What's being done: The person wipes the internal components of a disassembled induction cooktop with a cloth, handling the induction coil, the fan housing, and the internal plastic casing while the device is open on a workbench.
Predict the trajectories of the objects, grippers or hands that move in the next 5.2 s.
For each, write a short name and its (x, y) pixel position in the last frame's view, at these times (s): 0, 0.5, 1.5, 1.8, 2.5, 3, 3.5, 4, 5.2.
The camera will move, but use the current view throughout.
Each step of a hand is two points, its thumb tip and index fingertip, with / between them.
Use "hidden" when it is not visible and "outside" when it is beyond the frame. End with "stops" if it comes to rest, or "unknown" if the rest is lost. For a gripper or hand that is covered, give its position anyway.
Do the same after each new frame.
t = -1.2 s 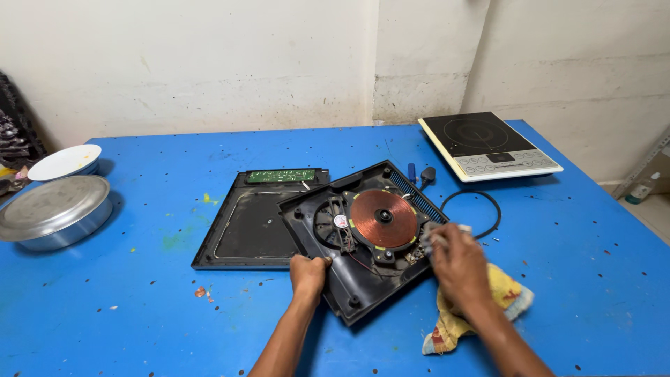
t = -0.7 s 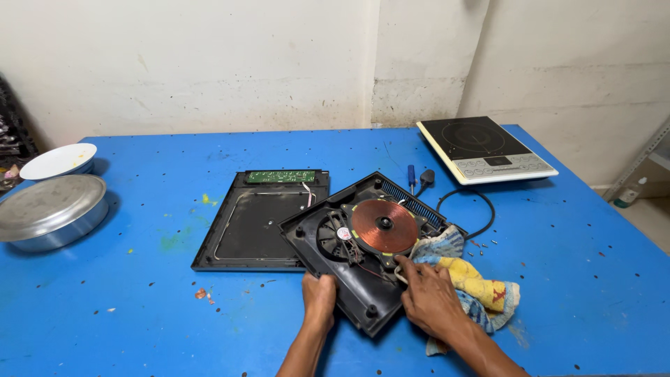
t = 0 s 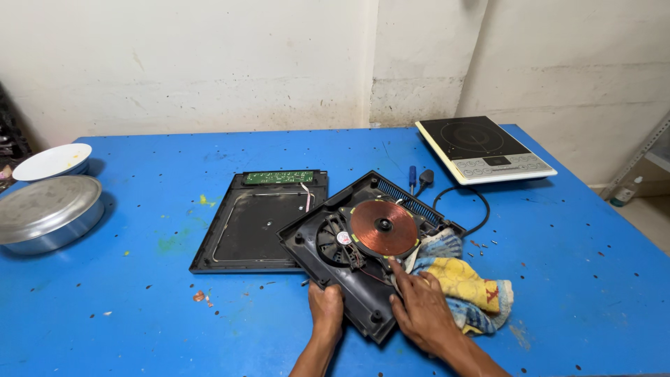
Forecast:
yellow and blue patterned cloth: (463, 284) (460, 284) (454, 289) (450, 291) (466, 277) (463, 280) (469, 281) (466, 283) (472, 294)
right hand: (391, 297)/(396, 255) (401, 306)/(395, 264) (384, 303)/(389, 265) (369, 301)/(373, 263) (492, 227)/(496, 215) (401, 278)/(402, 232) (411, 283)/(403, 233) (397, 285)/(405, 239) (426, 273)/(411, 242)

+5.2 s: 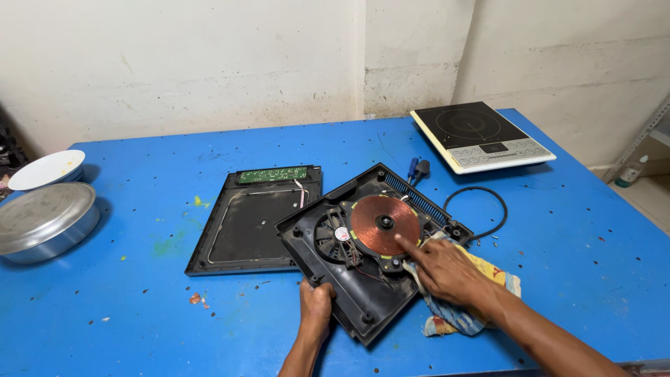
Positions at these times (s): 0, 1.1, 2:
black cooktop base with copper coil: (372, 250) (374, 250) (367, 222)
left hand: (328, 289)/(331, 283) (328, 291)/(330, 284) (311, 256)/(314, 225)

